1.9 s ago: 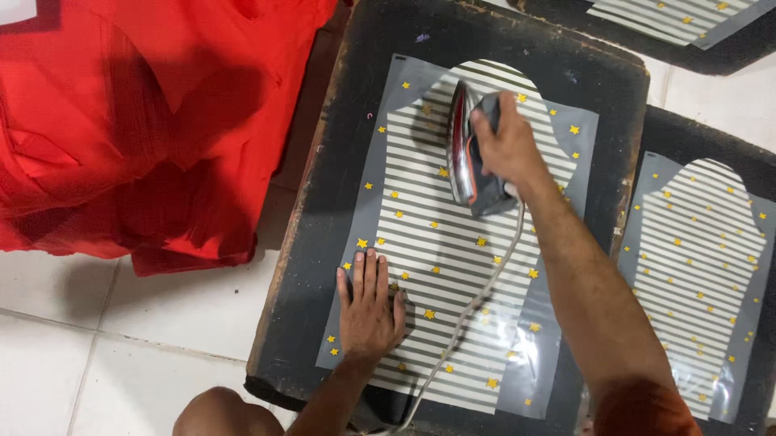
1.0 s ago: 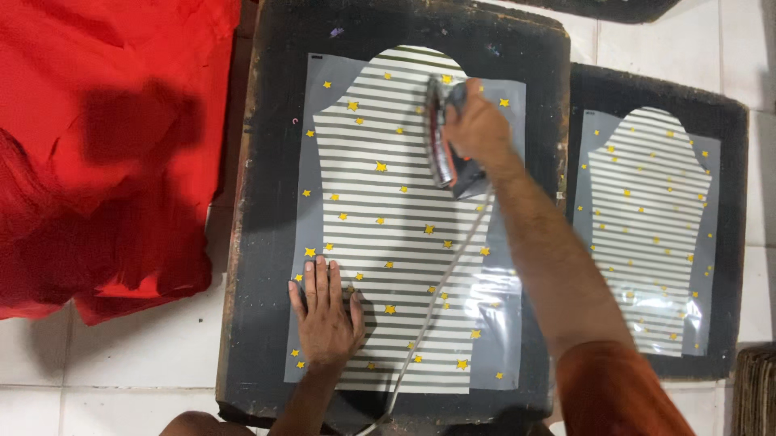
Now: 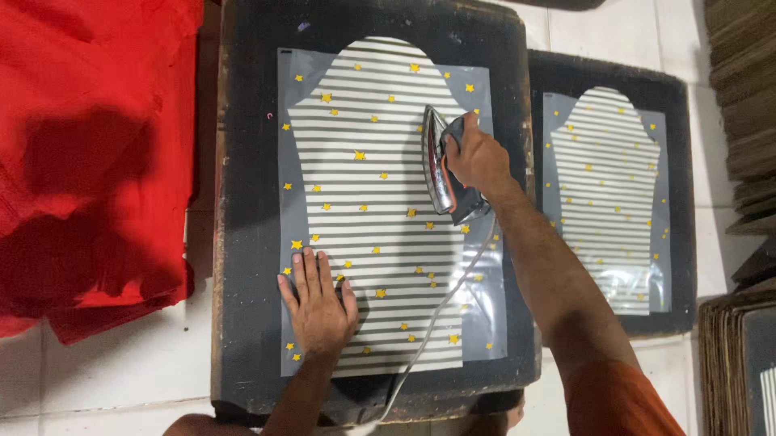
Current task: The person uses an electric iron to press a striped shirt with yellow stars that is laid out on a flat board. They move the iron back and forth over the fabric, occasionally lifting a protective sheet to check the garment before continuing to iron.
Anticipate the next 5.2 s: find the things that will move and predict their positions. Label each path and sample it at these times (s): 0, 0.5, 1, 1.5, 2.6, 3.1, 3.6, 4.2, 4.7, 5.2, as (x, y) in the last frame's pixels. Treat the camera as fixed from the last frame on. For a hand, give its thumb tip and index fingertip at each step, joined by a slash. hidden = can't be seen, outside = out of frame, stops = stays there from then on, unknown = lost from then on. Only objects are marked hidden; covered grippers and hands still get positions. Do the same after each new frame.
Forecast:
corded electric iron: (447, 167) (429, 103) (422, 102) (423, 99) (425, 101) (385, 101) (378, 92) (375, 90) (440, 97) (463, 104)
left hand: (345, 285)/(322, 255) (351, 281)/(324, 252) (350, 285)/(331, 258) (348, 291)/(344, 281) (367, 244)/(356, 224) (369, 242)/(353, 224) (376, 244)/(353, 222) (362, 240)/(362, 221) stops
right hand: (449, 140)/(466, 124) (422, 68)/(441, 39) (414, 65)/(433, 33) (418, 65)/(433, 50) (415, 69)/(429, 49) (363, 65)/(380, 30) (358, 51)/(373, 47) (356, 51)/(365, 43) (428, 63)/(440, 57) (460, 78)/(469, 75)

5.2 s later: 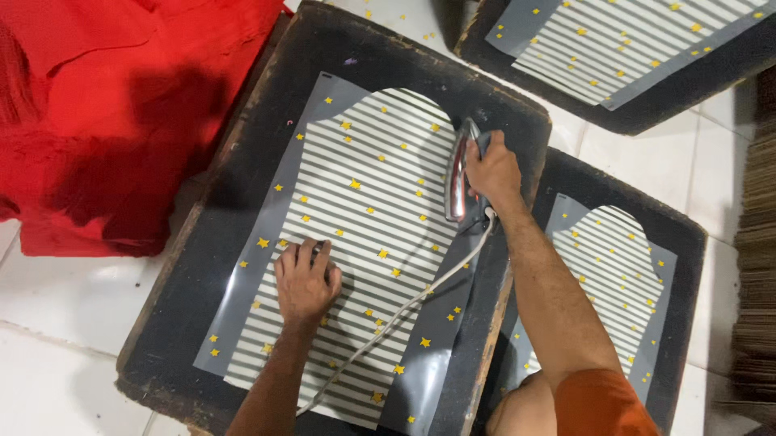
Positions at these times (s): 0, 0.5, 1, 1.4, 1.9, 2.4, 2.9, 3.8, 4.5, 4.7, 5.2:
corded electric iron: (467, 173) (364, 144) (377, 153) (350, 147) (405, 155) (463, 181) (447, 184) (456, 188) (392, 165) (349, 150) (370, 150)
right hand: (470, 148)/(482, 150) (351, 111)/(366, 110) (368, 122)/(383, 117) (332, 122)/(346, 113) (398, 122)/(413, 120) (469, 151)/(486, 149) (454, 153)/(473, 150) (468, 158)/(479, 160) (388, 128)/(402, 136) (342, 109)/(358, 116) (371, 115)/(386, 116)

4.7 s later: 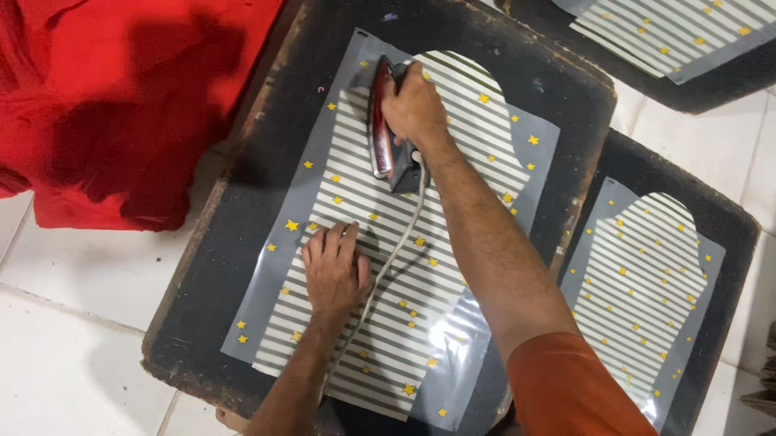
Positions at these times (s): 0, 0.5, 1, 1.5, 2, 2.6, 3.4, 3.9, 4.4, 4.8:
corded electric iron: (392, 125) (413, 124) (492, 158) (443, 125) (484, 147) (466, 172) (348, 173) (337, 203) (348, 208) (460, 207)
left hand: (358, 252)/(356, 225) (357, 254)/(354, 230) (354, 251)/(356, 231) (357, 251)/(357, 231) (357, 252)/(357, 231) (361, 248)/(355, 231) (318, 253)/(322, 235) (298, 272)/(298, 249) (312, 264)/(306, 243) (313, 264)/(310, 245)
right hand: (387, 75)/(404, 84) (418, 83)/(434, 85) (505, 118)/(522, 123) (442, 84)/(460, 85) (492, 111)/(511, 113) (465, 132)/(485, 134) (332, 135)/(355, 127) (317, 172)/(340, 159) (327, 176)/(350, 162) (458, 181)/(478, 170)

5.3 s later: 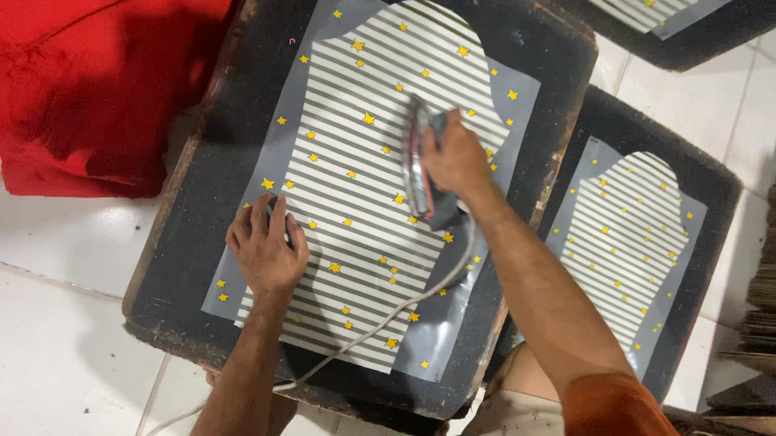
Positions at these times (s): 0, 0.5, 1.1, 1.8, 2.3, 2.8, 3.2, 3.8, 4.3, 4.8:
corded electric iron: (427, 165) (411, 142) (451, 166) (308, 199) (309, 203) (285, 255) (279, 270) (269, 304) (276, 318) (385, 283)
left hand: (288, 218)/(283, 200) (292, 225)/(288, 199) (286, 219)/(281, 200) (230, 219)/(243, 200) (242, 310)/(239, 266) (224, 311)/(189, 267) (225, 302)/(208, 272) (217, 303)/(195, 276) (218, 302)/(213, 280) (224, 302)/(224, 284)
right hand: (415, 133)/(437, 126) (405, 105)/(418, 102) (456, 136)/(475, 129) (288, 177)/(307, 161) (292, 177)/(310, 160) (273, 248)/(287, 223) (267, 264)/(282, 241) (254, 302)/(269, 278) (261, 320)/(275, 296) (378, 264)/(398, 254)

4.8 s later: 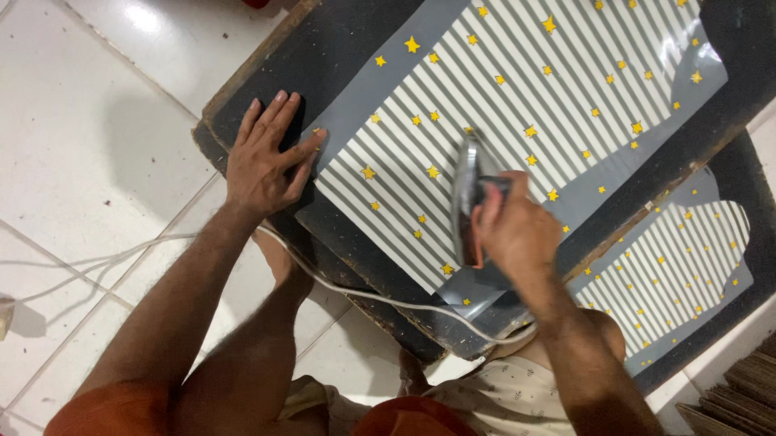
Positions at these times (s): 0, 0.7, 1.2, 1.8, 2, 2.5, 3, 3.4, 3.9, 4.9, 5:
corded electric iron: (480, 208) (446, 217) (461, 209) (469, 223) (445, 219) (432, 230) (379, 176) (414, 205) (415, 204) (451, 182) (475, 180)
left hand: (316, 152)/(327, 133) (316, 149)/(331, 132) (315, 148)/(327, 131) (316, 142)/(329, 130) (313, 145)/(327, 131) (312, 144)/(326, 127) (313, 150)/(321, 121) (312, 149)/(322, 122) (310, 146)/(321, 121) (359, 198)/(324, 120) (359, 198)/(323, 119)
right hand: (489, 186)/(506, 186) (446, 213)/(461, 204) (463, 203)/(473, 193) (479, 225)/(488, 216) (429, 230)/(442, 209) (428, 249)/(435, 225) (368, 188)/(385, 172) (410, 218)/(424, 198) (409, 215)/(419, 200) (423, 187)/(431, 171) (453, 186)/(463, 176)

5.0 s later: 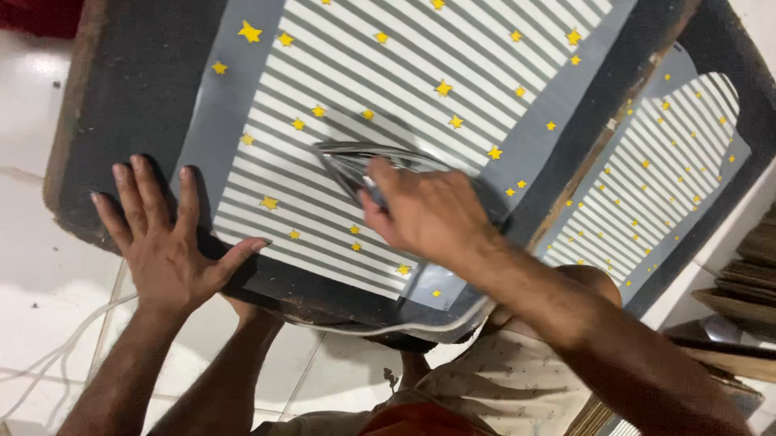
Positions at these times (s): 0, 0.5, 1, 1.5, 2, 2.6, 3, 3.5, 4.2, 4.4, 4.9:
corded electric iron: (390, 179) (373, 183) (370, 179) (369, 179) (369, 183) (275, 113) (278, 116) (356, 103) (435, 119) (433, 122) (378, 54)
left hand: (264, 245)/(187, 166) (270, 242)/(193, 183) (358, 317)/(375, 264) (381, 314)/(400, 266) (299, 215)/(240, 143) (292, 218)/(216, 142) stops
right hand: (365, 197)/(376, 178) (367, 196)/(375, 179) (362, 193)/(372, 180) (362, 194)/(373, 179) (368, 201)/(376, 174) (276, 122)/(283, 102) (271, 121)/(280, 95) (346, 115)/(356, 89) (428, 113)/(452, 84) (431, 111)/(443, 85) (352, 9)/outside

